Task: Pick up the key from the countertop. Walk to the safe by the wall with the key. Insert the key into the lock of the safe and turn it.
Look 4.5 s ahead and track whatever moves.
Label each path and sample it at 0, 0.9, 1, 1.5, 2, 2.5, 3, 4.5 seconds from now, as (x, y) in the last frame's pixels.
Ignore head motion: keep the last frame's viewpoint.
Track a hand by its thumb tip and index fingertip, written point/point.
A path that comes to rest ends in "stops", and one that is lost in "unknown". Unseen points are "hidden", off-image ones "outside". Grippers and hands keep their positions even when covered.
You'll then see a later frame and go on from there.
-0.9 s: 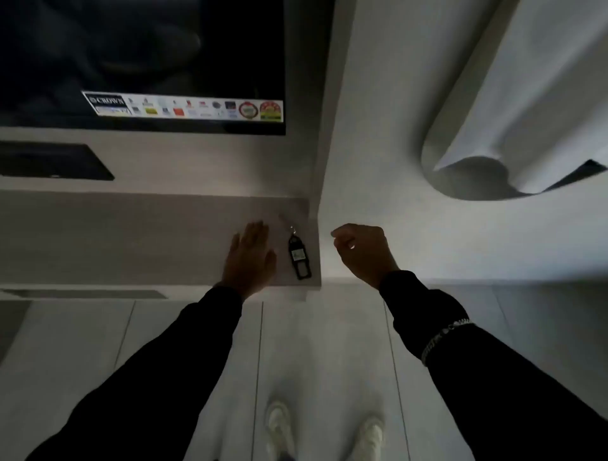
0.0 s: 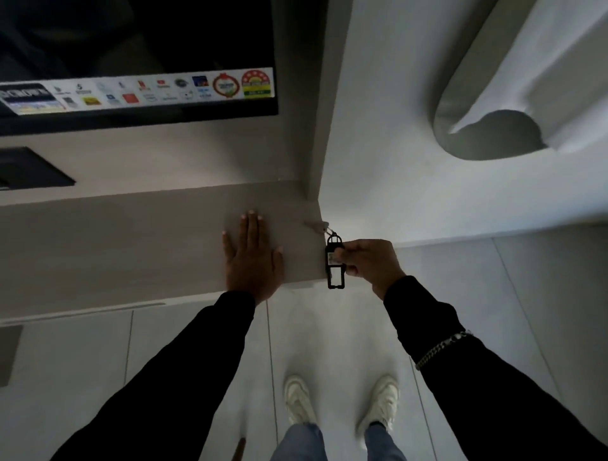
key with black plastic tag: (334, 259) outside outside outside outside outside outside outside
left hand: (278, 248)/(257, 220) outside outside outside outside outside outside outside
right hand: (333, 255)/(334, 253) outside outside outside outside outside outside outside

